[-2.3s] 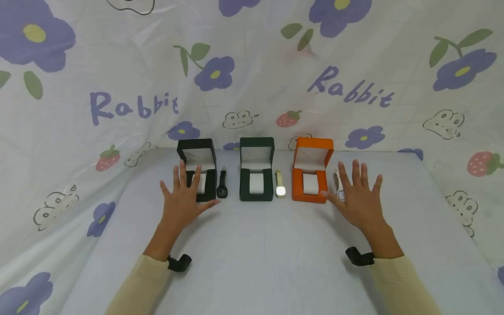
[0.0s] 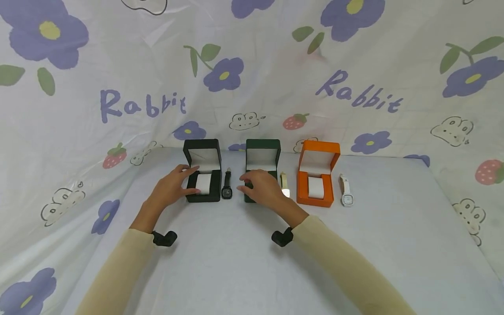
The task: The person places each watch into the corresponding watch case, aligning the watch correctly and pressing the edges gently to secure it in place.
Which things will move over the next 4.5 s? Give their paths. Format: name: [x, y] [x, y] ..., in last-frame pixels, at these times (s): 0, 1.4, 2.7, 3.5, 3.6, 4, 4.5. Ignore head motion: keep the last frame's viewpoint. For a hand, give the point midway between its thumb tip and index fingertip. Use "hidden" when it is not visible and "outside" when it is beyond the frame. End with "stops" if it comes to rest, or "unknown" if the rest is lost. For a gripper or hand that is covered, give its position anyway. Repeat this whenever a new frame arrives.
black wristwatch: [227, 192] [227, 192] [224, 188] [230, 187] [232, 187] [238, 186] [252, 183]
right hand: [244, 182] [235, 190] [229, 189] [238, 184] [239, 184] [245, 183] [258, 181]

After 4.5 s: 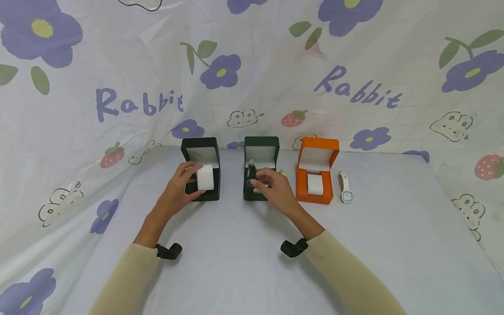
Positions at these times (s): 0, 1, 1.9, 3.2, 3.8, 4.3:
black wristwatch: [251, 181] [267, 182] [265, 186] [267, 181] stops
white watch cushion: [205, 178] [246, 190] [254, 191] [257, 185] stops
left hand: [212, 178] [249, 188] [256, 188] [259, 182] stops
right hand: [257, 179] [271, 177] [269, 181] [274, 186] stops

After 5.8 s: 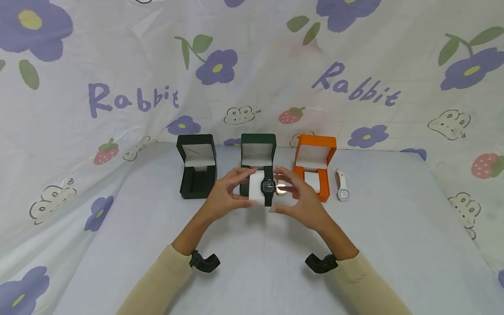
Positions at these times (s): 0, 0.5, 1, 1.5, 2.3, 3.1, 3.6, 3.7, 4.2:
white watch cushion: [257, 187] [263, 191] [265, 193] [264, 194] [266, 196] stops
left hand: [260, 184] [262, 186] [263, 188] [263, 190] [264, 191] [266, 193] stops

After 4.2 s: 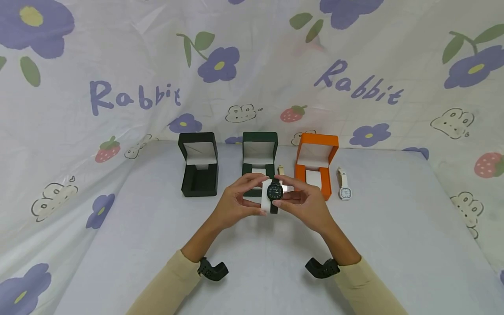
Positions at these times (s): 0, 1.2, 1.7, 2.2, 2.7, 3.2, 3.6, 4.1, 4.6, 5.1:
black wristwatch: [275, 192] [273, 193] [273, 193] [273, 192] [273, 193] [273, 192] [273, 194] [269, 194] [262, 193] [256, 192]
white watch cushion: [270, 195] [270, 194] [270, 194] [270, 193] [270, 193] [270, 193] [270, 195] [267, 195] [260, 194] [254, 193]
left hand: [269, 192] [269, 191] [268, 190] [268, 190] [268, 190] [268, 189] [268, 191] [266, 191] [259, 190] [254, 190]
right hand: [277, 187] [275, 188] [275, 188] [274, 190] [274, 192] [275, 189] [274, 191] [272, 191] [268, 191] [261, 192]

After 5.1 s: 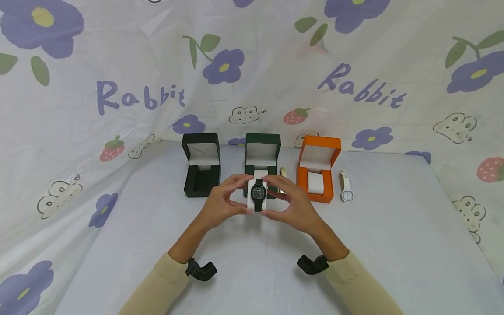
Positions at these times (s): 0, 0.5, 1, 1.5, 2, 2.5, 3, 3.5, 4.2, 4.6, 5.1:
black wristwatch: [258, 192] [245, 189] [231, 185] [222, 185] [214, 181] [209, 177] [205, 175] [203, 174] stops
white watch cushion: [257, 194] [244, 190] [230, 188] [221, 187] [214, 185] [209, 181] [205, 179] [203, 179] stops
left hand: [257, 191] [244, 187] [232, 185] [224, 185] [218, 182] [214, 177] [210, 175] [208, 175] stops
right hand: [264, 193] [254, 188] [240, 186] [232, 185] [227, 182] [223, 178] [220, 175] unknown

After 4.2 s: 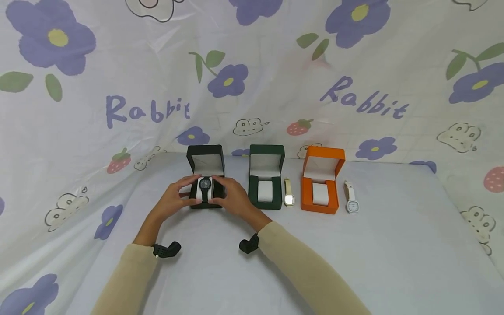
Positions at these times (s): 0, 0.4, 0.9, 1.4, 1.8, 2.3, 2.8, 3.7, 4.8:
right hand: [218, 185] [218, 185] [218, 185] [219, 184] [218, 184] [225, 168] [228, 154] [223, 151] [221, 170]

